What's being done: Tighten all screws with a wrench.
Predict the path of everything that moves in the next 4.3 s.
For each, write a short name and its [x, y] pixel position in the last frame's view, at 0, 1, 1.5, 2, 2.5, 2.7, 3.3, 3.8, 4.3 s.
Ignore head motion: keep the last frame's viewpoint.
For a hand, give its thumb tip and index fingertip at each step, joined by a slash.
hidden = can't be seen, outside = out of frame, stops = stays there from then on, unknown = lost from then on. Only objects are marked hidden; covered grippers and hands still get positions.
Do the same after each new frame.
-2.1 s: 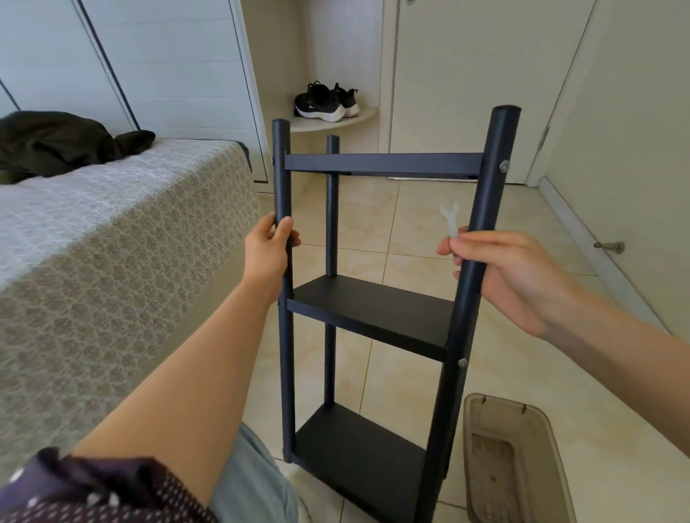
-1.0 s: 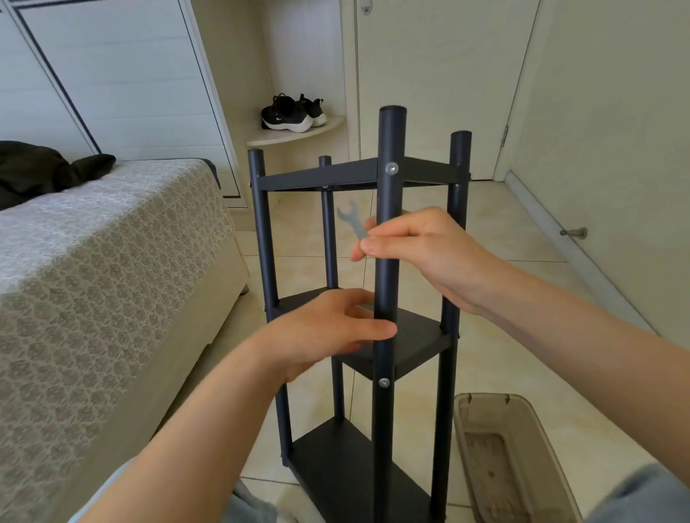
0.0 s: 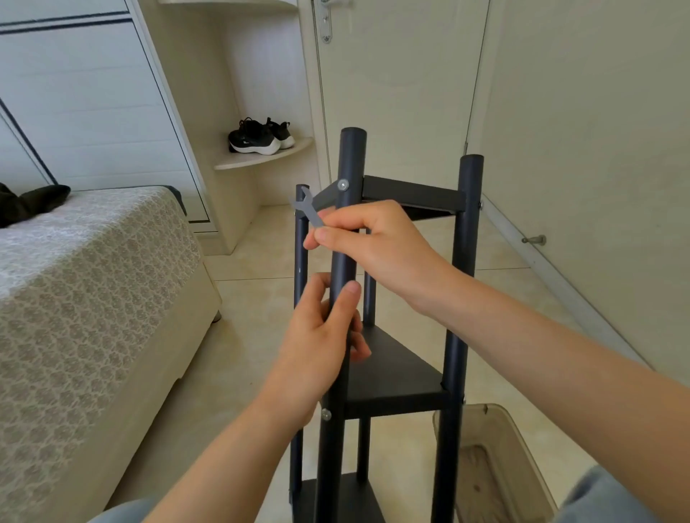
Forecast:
black three-tier shelf rack: [377, 367] [365, 359] [363, 359] [369, 364] [375, 362] [373, 363] [377, 365] [376, 364] [372, 362]
small silver wrench: [313, 212] [348, 215] [335, 213] [339, 214] [343, 214] [353, 212] [352, 214] [342, 210] [343, 218]
left hand: [354, 282]/[357, 282] [333, 275]/[330, 268] [331, 276]/[328, 270] [344, 283]/[337, 275] [348, 285]/[341, 278] [345, 284]/[338, 281] [346, 284]/[342, 280] [346, 290]/[343, 276] [341, 287]/[339, 272]
right hand: [318, 230]/[302, 243] [346, 234]/[338, 238] [330, 219]/[343, 250] [331, 222]/[327, 239] [341, 224]/[343, 255] [348, 224]/[342, 243] [350, 220]/[359, 250] [337, 217]/[338, 245] [339, 227]/[341, 257]

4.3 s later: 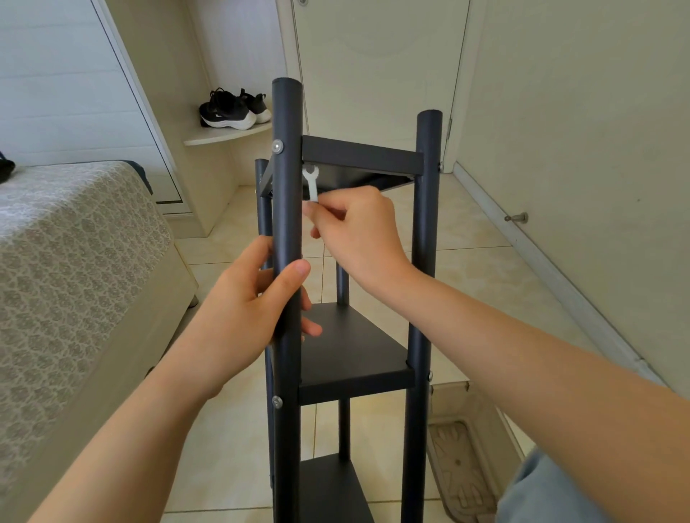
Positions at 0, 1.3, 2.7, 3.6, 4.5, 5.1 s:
black three-tier shelf rack: [345, 347] [354, 348] [350, 346] [344, 317] [342, 310] [342, 318]
small silver wrench: [313, 188] [318, 176] [424, 194] [396, 187] [368, 152] [360, 179]
left hand: [308, 264]/[308, 248] [324, 262]/[320, 254] [326, 280]/[307, 244] [291, 257]/[265, 202] [351, 251]/[352, 241] [343, 242]/[346, 225]
right hand: [309, 199]/[312, 232] [314, 184]/[313, 210] [418, 216]/[408, 220] [396, 207]/[384, 205] [363, 175]/[345, 179] [355, 196]/[345, 203]

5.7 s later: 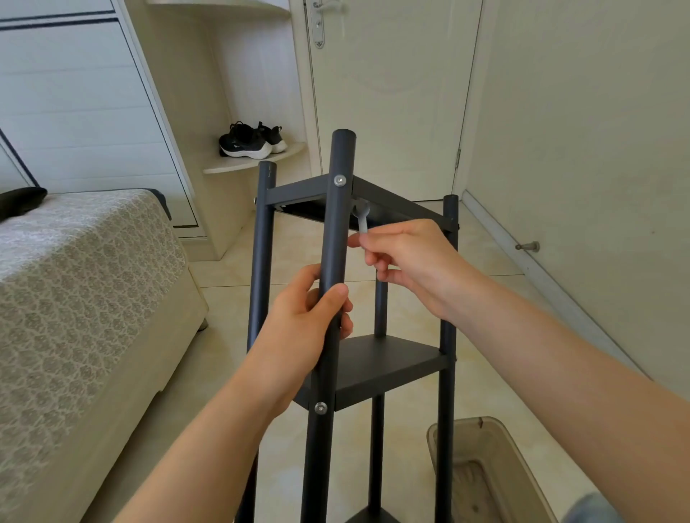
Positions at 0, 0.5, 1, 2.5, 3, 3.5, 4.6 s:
black three-tier shelf rack: [364, 364] [362, 368] [359, 372] [344, 373] [332, 377] stops
small silver wrench: [362, 222] [352, 214] hidden [330, 221] [317, 219] [308, 222] [315, 218]
left hand: [343, 282]/[347, 263] [339, 287]/[342, 268] [342, 294]/[348, 276] [305, 302]/[309, 287] [294, 302]/[298, 288] [291, 301]/[297, 284] [298, 305]/[303, 286]
right hand: [360, 238]/[349, 244] [348, 222]/[344, 246] [338, 224]/[323, 237] [328, 230]/[317, 240] [316, 227]/[315, 251] [306, 230]/[305, 259] [308, 222]/[303, 254]

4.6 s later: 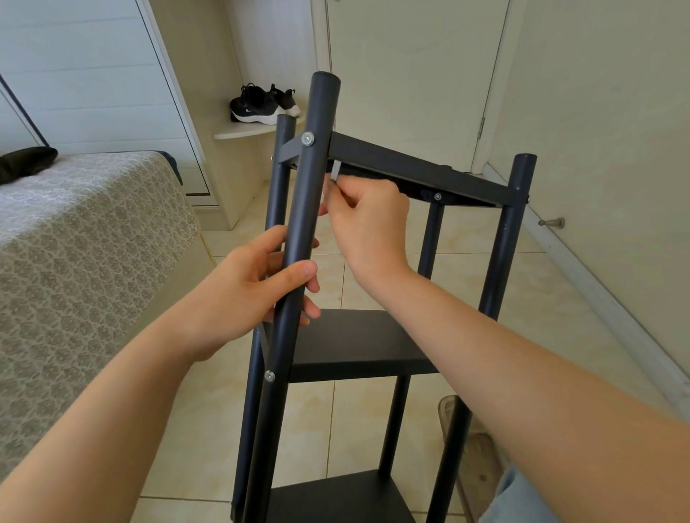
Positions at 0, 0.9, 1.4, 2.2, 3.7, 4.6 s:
black three-tier shelf rack: [347, 341] [359, 344] [364, 347] [335, 328] [294, 327] [377, 357]
small silver wrench: [335, 173] [398, 232] [482, 246] [454, 231] [351, 209] [352, 181]
left hand: [316, 266]/[321, 247] [310, 262]/[317, 241] [310, 265]/[318, 237] [229, 260]/[233, 243] [377, 299]/[377, 291] [368, 314]/[371, 294]
right hand: [328, 178]/[322, 212] [394, 244]/[386, 251] [461, 260]/[471, 257] [443, 251]/[428, 249] [341, 234]/[321, 228] [348, 207]/[324, 207]

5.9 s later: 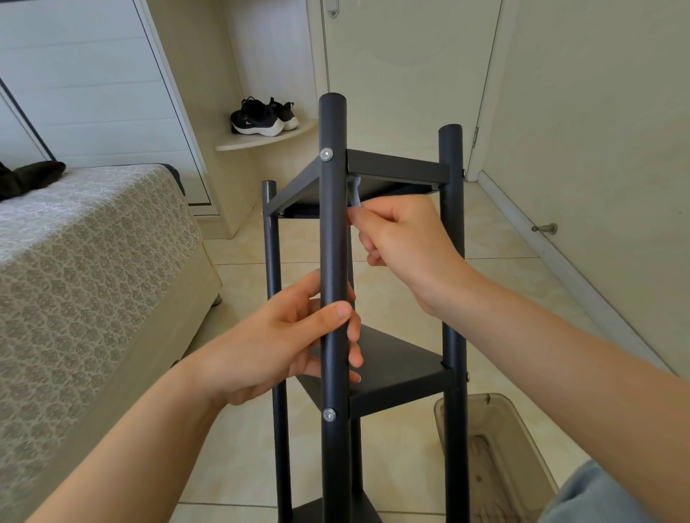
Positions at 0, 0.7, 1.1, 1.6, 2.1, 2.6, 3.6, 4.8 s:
black three-tier shelf rack: [372, 364] [376, 366] [382, 365] [382, 368] [390, 370] [387, 371] [386, 373] [374, 360]
small silver wrench: [356, 195] [359, 189] [361, 193] [364, 198] [371, 193] [372, 193] [373, 193] [366, 191]
left hand: [352, 312]/[360, 298] [354, 315]/[363, 300] [360, 310]/[362, 297] [357, 317]/[360, 303] [363, 324]/[366, 309] [360, 325]/[359, 311] [355, 322]/[363, 306] [358, 297]/[363, 287]
right hand: [351, 207]/[359, 242] [347, 200]/[337, 224] [335, 195]/[327, 218] [361, 214]/[359, 239] [365, 202]/[377, 237] [346, 196]/[346, 231] [364, 206]/[375, 237] [360, 204]/[357, 235]

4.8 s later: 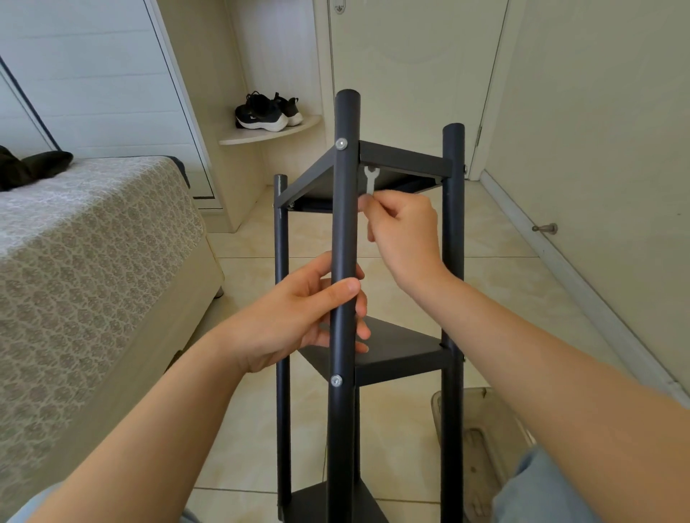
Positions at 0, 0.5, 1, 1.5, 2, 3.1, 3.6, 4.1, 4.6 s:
black three-tier shelf rack: [375, 345] [365, 349] [365, 352] [361, 358] [360, 338] [357, 294] [363, 293] [355, 284] [355, 281]
small silver wrench: [371, 183] [374, 194] [360, 199] [365, 197] [359, 183] [382, 225] [410, 315] [371, 316] [353, 299]
left hand: [361, 285]/[366, 276] [364, 281]/[373, 269] [353, 328]/[346, 316] [367, 423]/[341, 395] [362, 377]/[349, 361] [358, 336]/[336, 314] [366, 338]/[345, 312] [340, 323]/[313, 294] [330, 317]/[309, 290]
right hand: [364, 196]/[361, 226] [367, 210]/[352, 229] [354, 220]/[335, 231] [355, 218]/[336, 224] [344, 202]/[328, 208] [374, 241]/[362, 248] [406, 326]/[388, 334] [371, 324]/[356, 332] [354, 307]/[339, 314]

